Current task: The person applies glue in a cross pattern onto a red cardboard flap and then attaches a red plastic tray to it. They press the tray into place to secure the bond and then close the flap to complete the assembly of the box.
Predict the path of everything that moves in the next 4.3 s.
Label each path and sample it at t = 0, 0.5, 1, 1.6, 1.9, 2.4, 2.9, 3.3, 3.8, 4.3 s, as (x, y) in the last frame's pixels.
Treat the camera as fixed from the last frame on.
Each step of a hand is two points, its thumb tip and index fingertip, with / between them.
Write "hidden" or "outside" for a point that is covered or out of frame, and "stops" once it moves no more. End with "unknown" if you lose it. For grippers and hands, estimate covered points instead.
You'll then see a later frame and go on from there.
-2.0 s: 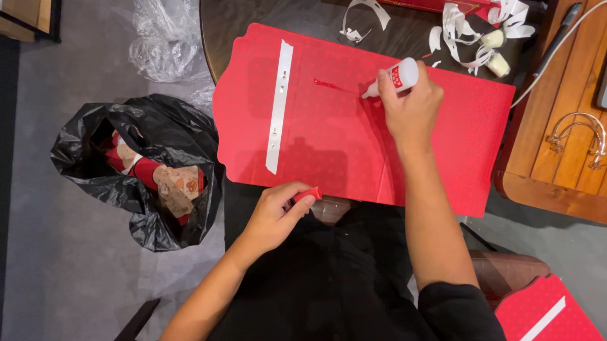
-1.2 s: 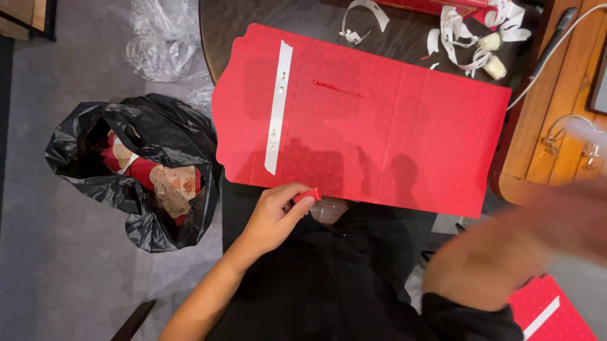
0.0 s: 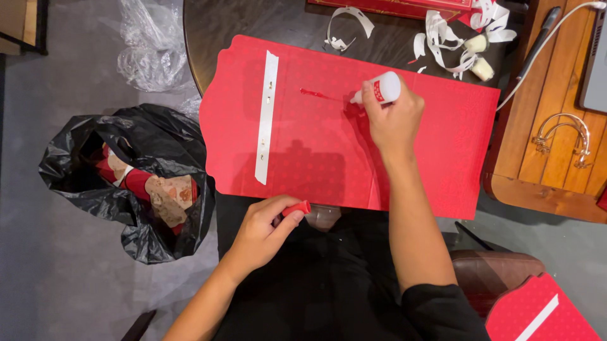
white glue bottle: (379, 90) (384, 103) (386, 119) (387, 95) (387, 121) (383, 157) (384, 164) (387, 144) (383, 167) (354, 161)
red glue bottle cap: (297, 208) (299, 208) (301, 211) (299, 210) (302, 212) (305, 215) (291, 204) (201, 177) (199, 167) (205, 169)
left hand: (301, 214)/(302, 206) (302, 213)/(303, 205) (305, 216)/(306, 210) (303, 215)/(303, 206) (307, 215)/(306, 207) (309, 219)/(310, 212) (292, 210)/(293, 201) (209, 177)/(214, 177) (224, 170)/(212, 168) (228, 175)/(220, 171)
right hand: (367, 81)/(374, 88) (370, 94)/(376, 102) (373, 112)/(378, 118) (374, 87)/(380, 95) (372, 113)/(378, 119) (369, 149)/(375, 150) (370, 156)/(375, 157) (371, 137)/(376, 141) (367, 160)/(373, 161) (335, 156)/(343, 158)

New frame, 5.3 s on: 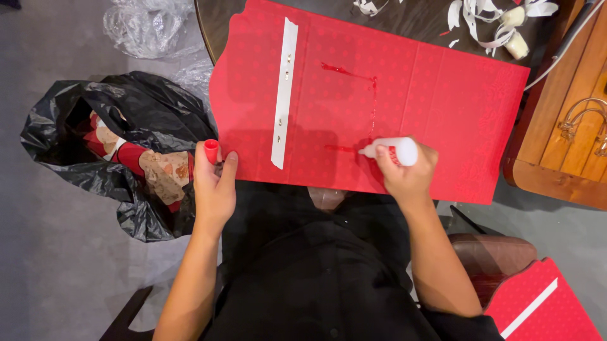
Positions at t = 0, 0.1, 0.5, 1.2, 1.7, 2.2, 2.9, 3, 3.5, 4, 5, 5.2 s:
white glue bottle: (395, 151) (388, 151) (354, 149) (358, 122) (363, 107) (378, 122) (369, 96) (382, 106) (406, 116) (389, 94) (382, 113) (380, 107)
red glue bottle cap: (211, 150) (211, 150) (220, 157) (224, 169) (224, 166) (220, 166) (213, 160) (214, 160) (211, 157) stops
left hand: (234, 154)/(223, 159) (234, 155)/(223, 158) (241, 160)/(229, 167) (243, 170)/(234, 174) (244, 168)/(234, 172) (241, 168)/(230, 172) (235, 165)/(223, 167) (236, 164)/(224, 167) (234, 161)/(222, 165) stops
right hand: (371, 143)/(375, 144) (366, 144)/(371, 146) (335, 142)/(344, 140) (340, 116)/(340, 116) (343, 97)/(348, 99) (355, 117)/(359, 119) (351, 99)/(368, 97) (362, 108)/(375, 102) (388, 121)/(399, 101) (374, 93)/(378, 84) (363, 114)/(372, 104) (361, 110)/(369, 100)

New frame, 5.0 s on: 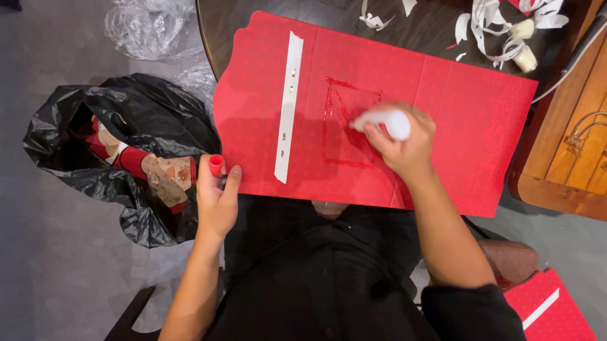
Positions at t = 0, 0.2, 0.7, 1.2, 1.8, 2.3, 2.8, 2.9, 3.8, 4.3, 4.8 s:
white glue bottle: (386, 122) (384, 116) (387, 142) (372, 150) (413, 115) (430, 99) (474, 104) (458, 107) (326, 156) (321, 151) (329, 132)
red glue bottle cap: (216, 164) (218, 163) (215, 159) (220, 164) (223, 173) (221, 173) (220, 171) (221, 169) (237, 163) (241, 167) (243, 171)
left hand: (238, 167)/(227, 171) (239, 166)/(227, 170) (237, 163)/(226, 166) (240, 168)/(228, 172) (242, 174)/(231, 177) (241, 175)/(229, 178) (240, 173)/(229, 175) (241, 172)/(230, 175) (258, 168)/(245, 163) (263, 172)/(249, 170) (263, 175)/(251, 172)
right hand: (367, 123)/(376, 114) (365, 119)/(373, 110) (367, 142)/(394, 135) (351, 146)/(370, 148) (390, 113)/(398, 112) (404, 97)/(412, 104) (461, 94)/(470, 95) (446, 99)/(455, 104) (311, 161)/(318, 154) (305, 159)/(313, 152) (309, 140)/(324, 132)

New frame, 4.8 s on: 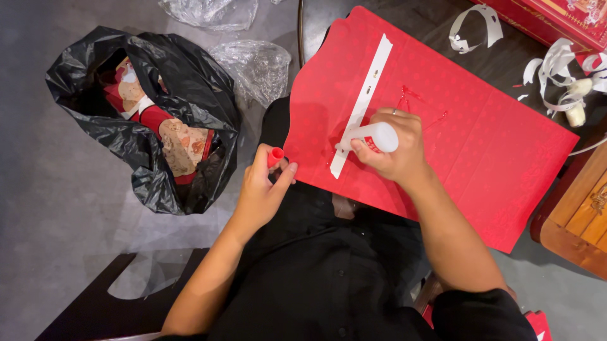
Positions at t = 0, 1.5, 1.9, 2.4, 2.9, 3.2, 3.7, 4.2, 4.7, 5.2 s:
white glue bottle: (374, 138) (404, 79) (416, 59) (426, 42) (514, 122) (534, 213) (544, 274) (498, 287) (415, 254) (388, 232)
red glue bottle cap: (275, 156) (275, 172) (277, 176) (277, 177) (245, 163) (253, 168) (322, 203) (398, 261) (365, 238) (338, 213)
left hand: (294, 165)/(282, 159) (293, 176)/(280, 175) (294, 178)/(280, 178) (294, 178)/(281, 177) (256, 168)/(257, 169) (273, 180)/(272, 177) (359, 231)/(354, 221) (437, 295)/(432, 276) (388, 263)/(384, 241) (358, 237)/(366, 220)
right hand: (352, 142)/(368, 137) (383, 79)/(395, 75) (392, 56)/(409, 59) (410, 37)/(427, 47) (563, 130)/(504, 125) (577, 235)/(516, 190) (587, 306)/(534, 273) (514, 310)/(482, 279) (410, 266)/(413, 253) (399, 262)/(421, 218)

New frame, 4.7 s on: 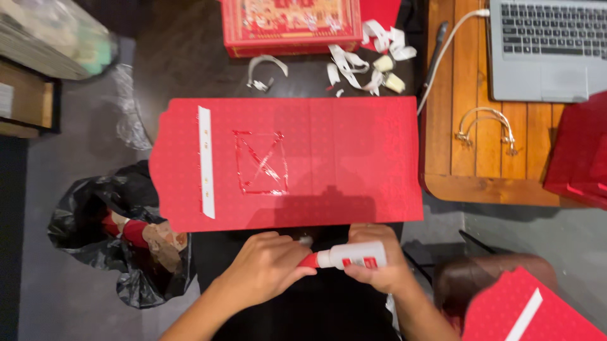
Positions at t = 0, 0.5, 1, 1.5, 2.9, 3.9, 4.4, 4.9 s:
white glue bottle: (355, 257) (320, 250) (309, 265) (285, 262) (298, 244) (299, 76) (310, 78) (310, 78)
red glue bottle cap: (309, 260) (280, 252) (273, 263) (247, 262) (266, 245) (278, 129) (285, 66) (285, 66)
left hand: (312, 274)/(303, 256) (285, 261)/(280, 243) (275, 273)/(272, 253) (251, 273)/(247, 257) (271, 262)/(261, 249) (247, 233)/(251, 209) (333, 210)/(351, 185) unknown
right hand: (345, 270)/(354, 256) (340, 271)/(342, 222) (327, 272)/(326, 244) (303, 277)/(306, 251) (298, 260)/(298, 232) (314, 88)/(312, 68) (594, 174)/outside (583, 188)/(604, 183)

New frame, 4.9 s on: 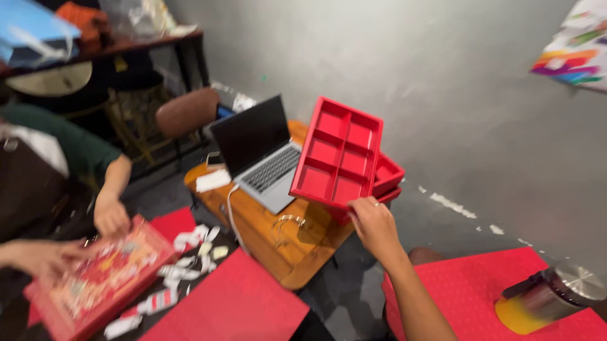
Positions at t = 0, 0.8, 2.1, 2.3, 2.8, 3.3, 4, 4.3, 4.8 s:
red six-compartment tray: (340, 153) (186, 325) (201, 331) (202, 328) (233, 315) (234, 327) outside outside outside
right hand: (351, 214)/(351, 206) outside/(317, 313) outside/(322, 307) outside/(321, 312) outside outside outside outside outside

